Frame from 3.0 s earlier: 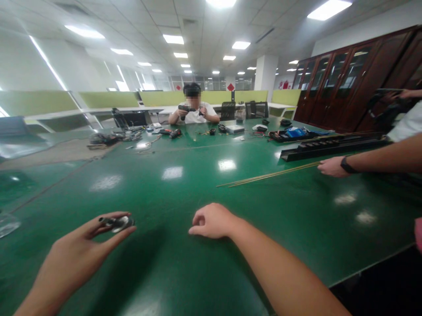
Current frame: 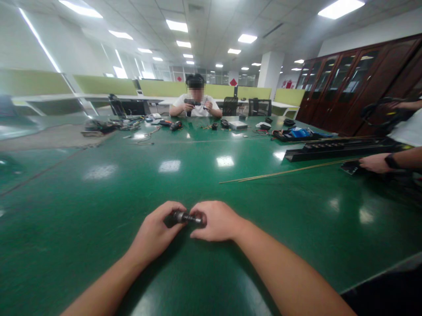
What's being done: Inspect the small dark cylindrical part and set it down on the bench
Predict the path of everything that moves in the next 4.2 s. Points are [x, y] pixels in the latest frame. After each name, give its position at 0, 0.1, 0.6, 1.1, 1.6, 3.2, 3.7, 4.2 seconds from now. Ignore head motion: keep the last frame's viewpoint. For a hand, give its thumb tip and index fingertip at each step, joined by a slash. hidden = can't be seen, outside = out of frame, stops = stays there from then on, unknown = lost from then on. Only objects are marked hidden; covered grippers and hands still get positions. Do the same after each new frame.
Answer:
small dark caster wheel with metal stem: [181, 218] [181, 218] [183, 218] [183, 218] [181, 216] [58, 249] outside outside
left hand: [185, 221]/[185, 213] [186, 221]/[185, 214] [191, 224]/[191, 214] [191, 223]/[190, 213] [189, 221]/[187, 210] [88, 233]/[91, 227] unknown
right hand: [192, 237]/[190, 219] [192, 234]/[191, 218] [195, 220]/[192, 215] [196, 221]/[194, 216] [197, 218]/[197, 213] [197, 221]/[195, 217] [193, 225]/[192, 220] [190, 229]/[191, 225]

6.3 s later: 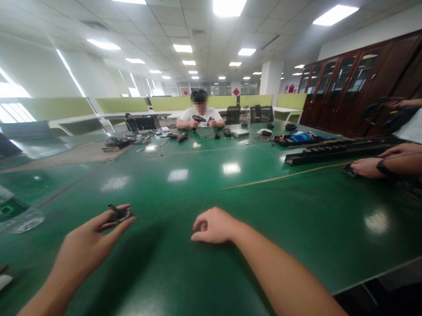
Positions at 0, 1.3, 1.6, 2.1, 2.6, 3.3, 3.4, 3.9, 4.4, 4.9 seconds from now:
small dark caster wheel with metal stem: [121, 215] [192, 224] [187, 219] [183, 223] [185, 219] stops
left hand: [132, 218]/[128, 209] [193, 231]/[201, 220] [190, 226]/[193, 213] [190, 225]/[191, 218] stops
right hand: [192, 241]/[194, 233] [201, 227]/[201, 223] [202, 227]/[202, 223] [202, 226]/[201, 223] [197, 226]/[194, 206] [198, 224]/[195, 217] stops

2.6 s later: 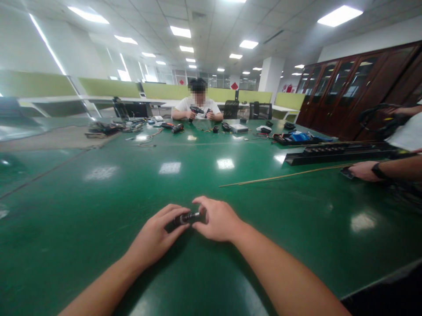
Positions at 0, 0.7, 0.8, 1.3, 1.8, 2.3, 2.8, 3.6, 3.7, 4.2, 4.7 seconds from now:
small dark caster wheel with metal stem: [183, 219] [182, 220] [182, 220] [183, 220] [184, 220] [182, 220] [180, 219] [178, 218] [178, 217] [176, 215] [154, 203]
left hand: [188, 225]/[191, 214] [188, 227]/[190, 216] [189, 227]/[190, 216] [189, 228]/[192, 215] [189, 228]/[191, 217] [187, 228]/[189, 216] [186, 226]/[187, 215] [184, 226]/[186, 213] [184, 225]/[185, 212] [182, 223]/[182, 210] [164, 202]/[162, 198]
right hand: [195, 226]/[192, 204] [195, 224]/[192, 216] [196, 224]/[192, 217] [195, 224]/[192, 218] [194, 224]/[192, 219] [194, 224]/[193, 219] [195, 222]/[195, 218] [196, 222]/[197, 218] stops

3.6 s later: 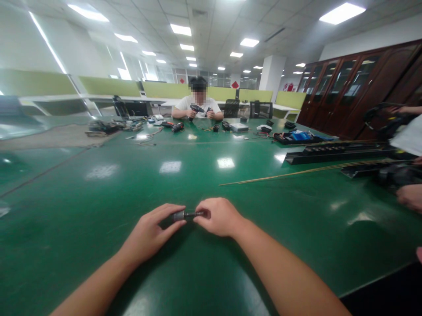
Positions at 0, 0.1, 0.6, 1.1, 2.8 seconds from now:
small dark caster wheel with metal stem: [178, 216] [178, 215] [175, 214] [154, 201] hidden
left hand: [184, 224]/[185, 211] [183, 224]/[185, 211] [181, 221]/[182, 208] [164, 201]/[161, 197] unknown
right hand: [195, 220]/[197, 216] [196, 219]/[197, 215] [197, 217]/[199, 214] [196, 218]/[199, 215] [178, 234]/[183, 229]

